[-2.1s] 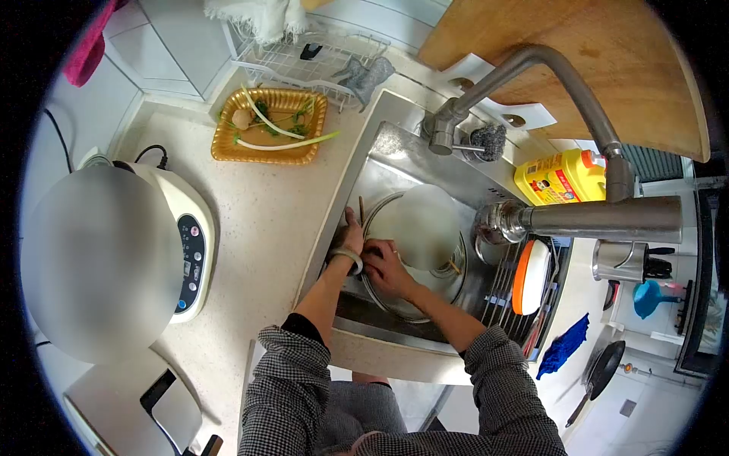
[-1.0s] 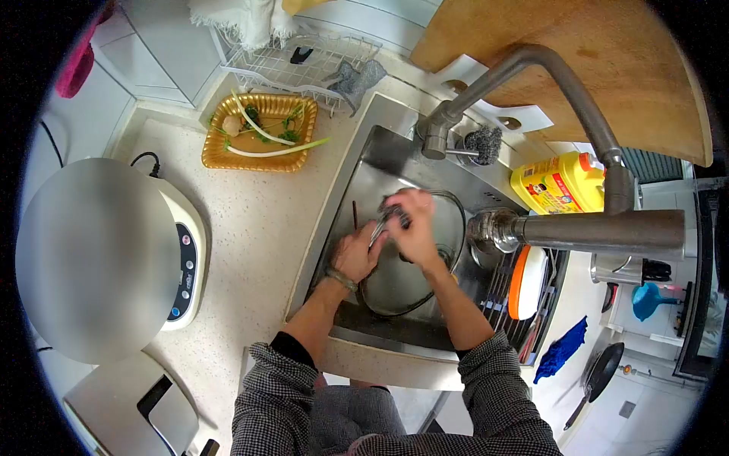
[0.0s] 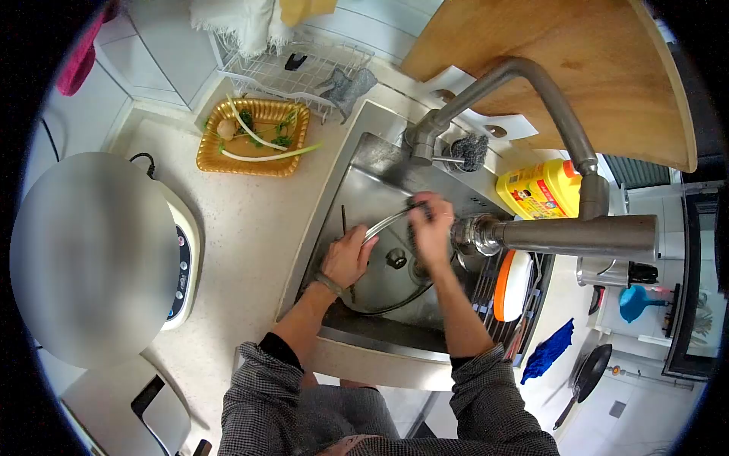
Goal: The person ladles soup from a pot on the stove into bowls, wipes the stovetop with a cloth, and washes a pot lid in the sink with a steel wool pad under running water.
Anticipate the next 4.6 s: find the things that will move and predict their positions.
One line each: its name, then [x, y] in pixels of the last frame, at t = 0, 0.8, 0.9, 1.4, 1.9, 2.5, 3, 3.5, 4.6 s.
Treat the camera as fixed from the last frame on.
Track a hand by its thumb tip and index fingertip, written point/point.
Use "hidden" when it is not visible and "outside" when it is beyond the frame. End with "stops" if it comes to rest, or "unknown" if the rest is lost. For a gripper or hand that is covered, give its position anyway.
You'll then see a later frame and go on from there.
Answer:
steel wool pad: [419, 213] [436, 233] [419, 224] [395, 231] [391, 235] [441, 239] [416, 231] [446, 249] [419, 224]
left hand: [373, 240]/[366, 237] [371, 232]/[360, 227] [372, 236]/[361, 230] [376, 244]/[368, 240] [375, 245]/[366, 236] [382, 250]/[374, 244] stops
right hand: [409, 214]/[413, 204] [443, 212]/[442, 206] [414, 221]/[416, 210] [404, 223]/[406, 215] [394, 235]/[397, 222] [450, 222]/[450, 216] [415, 230]/[418, 221] [453, 223]/[454, 219] [415, 224]/[418, 216]

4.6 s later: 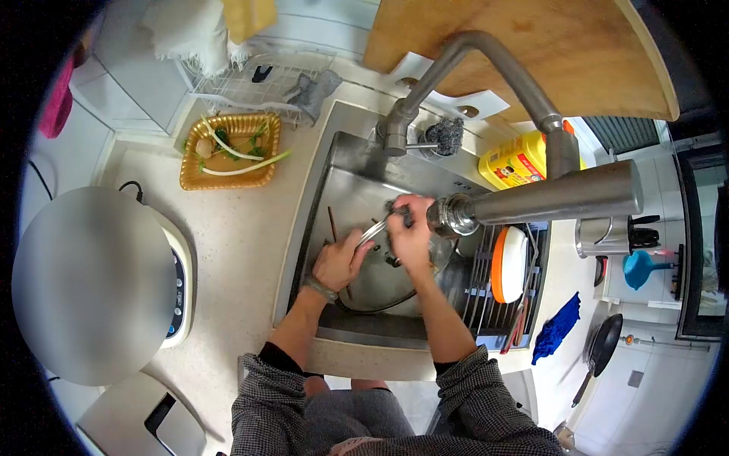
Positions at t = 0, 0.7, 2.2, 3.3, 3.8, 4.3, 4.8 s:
glass pot lid with metal rim: [393, 258] [382, 254] [375, 246] stops
steel wool pad: [400, 214] [365, 216] [404, 282] [347, 287] [358, 290] [389, 276] [366, 230]
left hand: [367, 244]/[357, 241] [333, 245]/[323, 229] [332, 246]/[321, 227] [330, 254]/[316, 233] stops
right hand: [395, 214]/[398, 206] [371, 219]/[373, 206] [404, 279]/[404, 270] [358, 288]/[346, 275] [371, 282]/[365, 267] [401, 282]/[391, 267] [376, 228]/[373, 207]

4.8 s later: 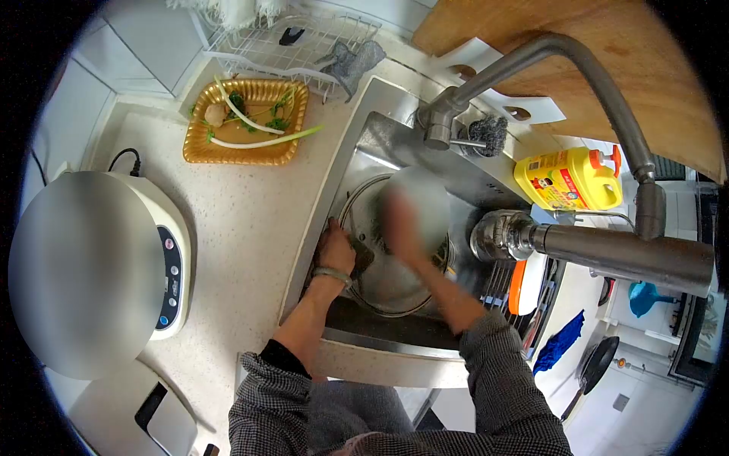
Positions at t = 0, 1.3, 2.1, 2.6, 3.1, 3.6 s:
glass pot lid with metal rim: [394, 244] [396, 236] [396, 237] [429, 254] [424, 253] [430, 259]
steel wool pad: [386, 221] [422, 268] [415, 263] [415, 238] [452, 199] [475, 202]
left hand: [348, 248]/[333, 221] [424, 264]/[423, 235] [367, 206]/[354, 175] [397, 248]/[386, 244] [394, 260]/[382, 257] [403, 263]/[394, 254]
right hand: [396, 220]/[397, 198] [430, 251]/[414, 238] [422, 242]/[423, 237] [409, 254]/[410, 243] [453, 199]/[454, 182] [476, 211]/[472, 199]

